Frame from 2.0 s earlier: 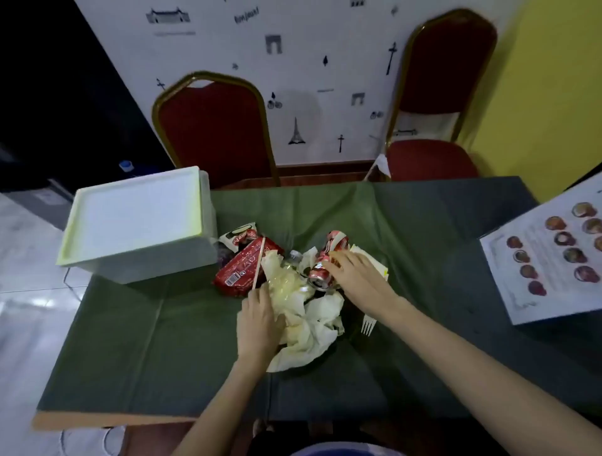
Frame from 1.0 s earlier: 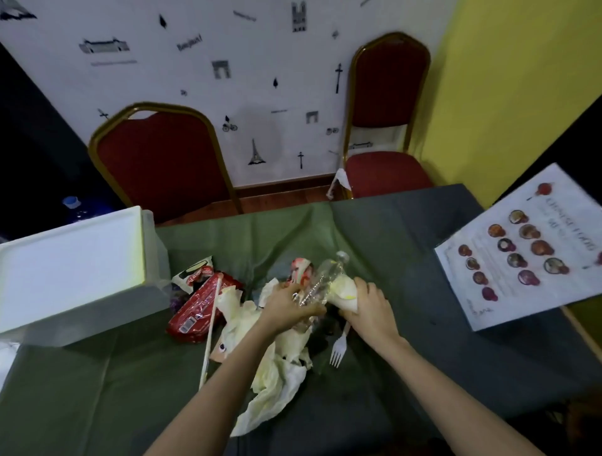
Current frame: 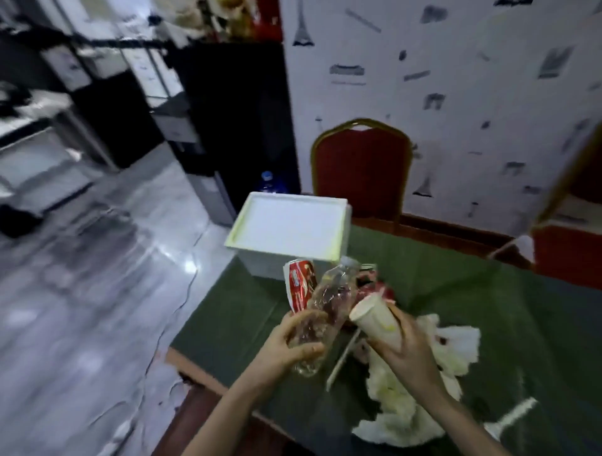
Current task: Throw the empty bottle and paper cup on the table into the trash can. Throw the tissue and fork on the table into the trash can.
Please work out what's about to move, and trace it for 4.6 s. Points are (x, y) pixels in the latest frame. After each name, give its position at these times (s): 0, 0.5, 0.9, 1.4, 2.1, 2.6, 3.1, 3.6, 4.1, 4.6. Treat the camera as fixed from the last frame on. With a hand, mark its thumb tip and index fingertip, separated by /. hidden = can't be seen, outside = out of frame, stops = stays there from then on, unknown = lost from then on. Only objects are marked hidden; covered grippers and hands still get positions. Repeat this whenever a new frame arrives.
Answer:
clear plastic bottle: (325, 313) (98, 348) (123, 356) (172, 355) hidden hidden hidden hidden hidden hidden
crushed red drink can: (301, 287) (71, 344) (96, 360) (153, 363) hidden hidden hidden hidden hidden hidden
white paper cup: (376, 320) (124, 315) (108, 316) (172, 334) hidden hidden hidden hidden hidden hidden
bunch of crumpled tissues with straw and spoon: (409, 390) (409, 390) (409, 390) (409, 390) (409, 390) (409, 390) (409, 390) (409, 390) (389, 363) (394, 361)
white plastic fork: (508, 420) (508, 420) (508, 420) (508, 420) (508, 420) (508, 420) (508, 420) (508, 420) (489, 406) (484, 415)
left hand: (325, 348)/(325, 316) (99, 371)/(111, 356) (124, 366)/(132, 367) (175, 351)/(179, 363) (144, 346)/(149, 347) (209, 320)/(211, 318) (328, 362)/(332, 350) (345, 340)/(348, 330) (391, 399)/(393, 361) (403, 372)/(412, 345)
right hand: (366, 335)/(384, 301) (153, 338)/(164, 305) (136, 335)/(146, 311) (188, 348)/(201, 333) (146, 340)/(155, 329) (224, 331)/(232, 312) (399, 384)/(399, 360) (482, 408)/(509, 414) (488, 408)/(488, 407) (481, 415)/(481, 418)

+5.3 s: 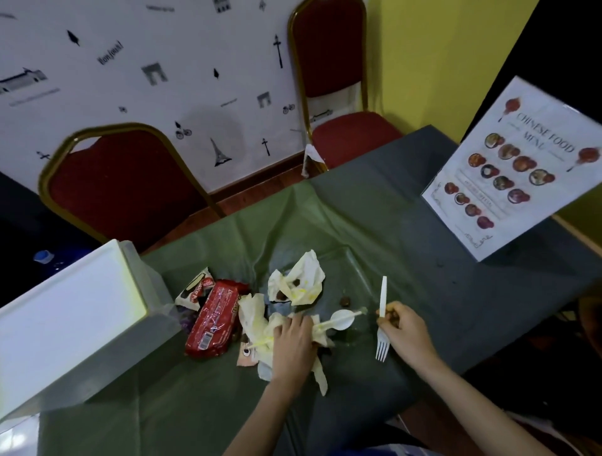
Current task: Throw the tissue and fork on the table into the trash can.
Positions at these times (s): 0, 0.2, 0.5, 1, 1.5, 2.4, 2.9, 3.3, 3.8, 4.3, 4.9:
bunch of crumpled tissues with straw and spoon: (284, 337) (284, 324) (289, 309) (265, 327) (267, 327) (264, 343) (266, 351) (250, 351) (191, 420) outside outside
white plastic fork: (383, 319) (398, 318) (390, 320) (344, 311) (327, 307) (323, 321) (321, 320) (301, 323) (230, 371) outside outside
left hand: (316, 357)/(312, 337) (308, 336)/(313, 311) (300, 305)/(305, 293) (258, 303)/(257, 295) (265, 314)/(260, 308) (268, 338)/(262, 319) (257, 332)/(266, 324) (250, 324)/(248, 315) (183, 389)/(186, 396) outside outside
right hand: (381, 321)/(381, 322) (396, 320)/(392, 318) (388, 321)/(383, 320) (342, 310)/(346, 313) (323, 307)/(323, 308) (320, 320)/(319, 318) (317, 319)/(317, 318) (297, 324)/(296, 324) (218, 378)/(213, 376) outside outside

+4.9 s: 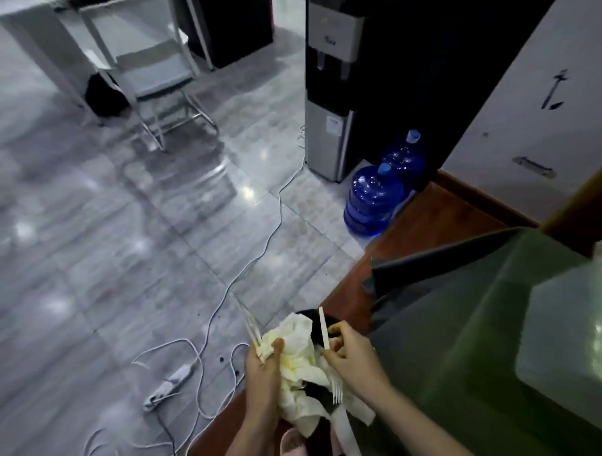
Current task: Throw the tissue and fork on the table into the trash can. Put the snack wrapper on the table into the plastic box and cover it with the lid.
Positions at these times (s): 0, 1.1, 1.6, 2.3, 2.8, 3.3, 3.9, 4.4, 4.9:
bunch of crumpled tissues with straw and spoon: (296, 367) (322, 371) hidden hidden hidden hidden hidden hidden hidden
left hand: (282, 341)/(280, 338) (308, 352)/(315, 351) (452, 432)/(450, 434) outside outside/(585, 339) outside outside outside outside
right hand: (325, 349)/(325, 337) (323, 336)/(323, 332) outside outside outside outside outside outside outside

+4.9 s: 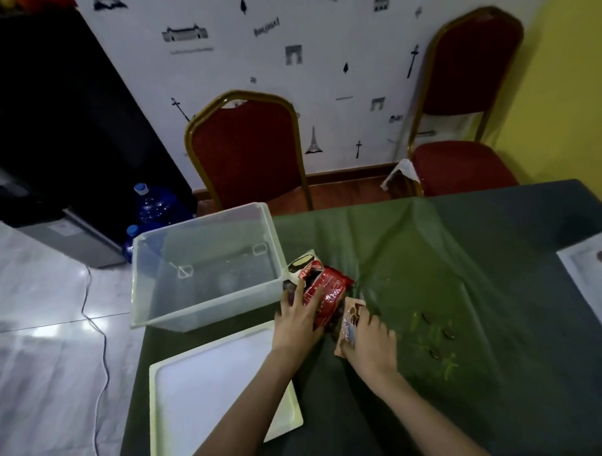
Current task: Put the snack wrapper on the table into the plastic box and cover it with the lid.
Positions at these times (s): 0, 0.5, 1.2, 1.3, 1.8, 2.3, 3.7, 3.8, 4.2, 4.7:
red snack wrapper: (325, 294) (324, 301) (217, 246) (214, 255) (225, 281) (225, 281) (225, 281) (225, 281) (225, 281) hidden
tan snack bar wrapper: (350, 325) (351, 322) (325, 268) (297, 257) (246, 252) (270, 270) (270, 270) (270, 270) hidden hidden
black, red and white snack wrapper: (303, 266) (303, 266) (303, 266) (303, 266) (303, 266) (304, 280) (254, 252) (254, 252) (254, 252) hidden
white box lid with yellowish rim: (221, 395) (221, 395) (221, 395) (221, 395) (221, 395) (221, 395) (224, 402) (224, 403) (212, 345) (199, 266)
left hand: (327, 323)/(320, 282) (325, 326)/(316, 289) (230, 272)/(201, 244) (224, 278)/(197, 251) (200, 281)/(201, 282) (208, 281)/(207, 283) (152, 418)/(149, 390) (151, 421)/(147, 392) (130, 374)/(141, 375) (147, 286)/(143, 274)
right hand: (339, 341)/(361, 312) (353, 343)/(369, 310) (326, 292)/(335, 268) (298, 275)/(303, 254) (240, 264)/(234, 260) (308, 284)/(300, 264) (283, 372)/(289, 361) (287, 376)/(289, 376) (298, 325)/(306, 316) (272, 244)/(276, 236)

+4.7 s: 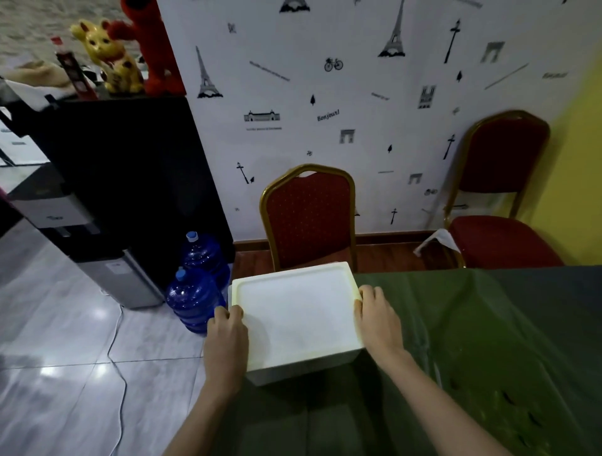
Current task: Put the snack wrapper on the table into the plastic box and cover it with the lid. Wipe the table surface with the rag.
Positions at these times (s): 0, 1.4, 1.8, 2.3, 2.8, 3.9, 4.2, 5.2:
white box lid with yellowish rim: (296, 315) (337, 289) (349, 287) stops
translucent plastic box: (299, 340) (336, 313) (348, 311) stops
left hand: (241, 329)/(238, 317) (284, 309)/(276, 289) (283, 362)/(289, 364) outside outside outside outside outside/(362, 437)
right hand: (358, 300)/(360, 293) (400, 316)/(405, 297) (434, 364)/(430, 350) outside outside outside outside outside

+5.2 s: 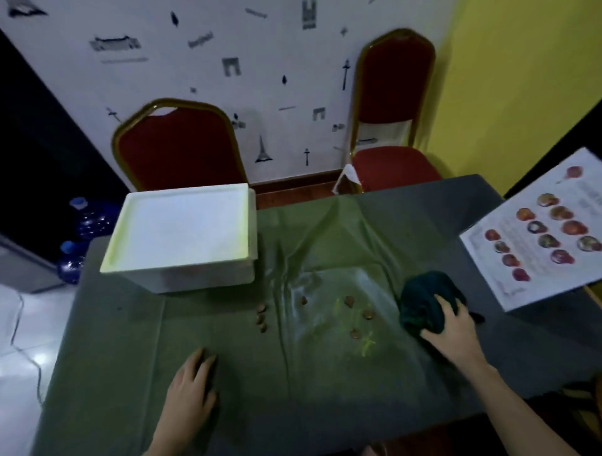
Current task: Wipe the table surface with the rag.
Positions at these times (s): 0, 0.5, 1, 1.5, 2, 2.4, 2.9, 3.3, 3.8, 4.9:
dark teal rag: (431, 303) (354, 320) (292, 311) (312, 303) (213, 336) (306, 337) (200, 361) (237, 330) (102, 393) (104, 407)
small brown food scraps: (262, 318) (262, 318) (262, 318) (262, 318) (262, 318) (262, 318) (203, 343) (206, 350) (112, 407) (103, 431)
left hand: (210, 407)/(210, 368) (206, 398)/(205, 371) (207, 400)/(207, 373) (213, 402)/(212, 368) (156, 410)/(152, 389) (112, 444)/(117, 418) outside/(112, 426) outside/(108, 432) outside outside
right hand: (418, 334)/(437, 300) (348, 349)/(366, 321) (297, 336)/(304, 300) (315, 335)/(315, 302) (229, 356)/(219, 320) (312, 366)/(326, 331) (209, 383)/(223, 345) (263, 353)/(255, 315) (146, 403)/(121, 372) (139, 428)/(136, 379)

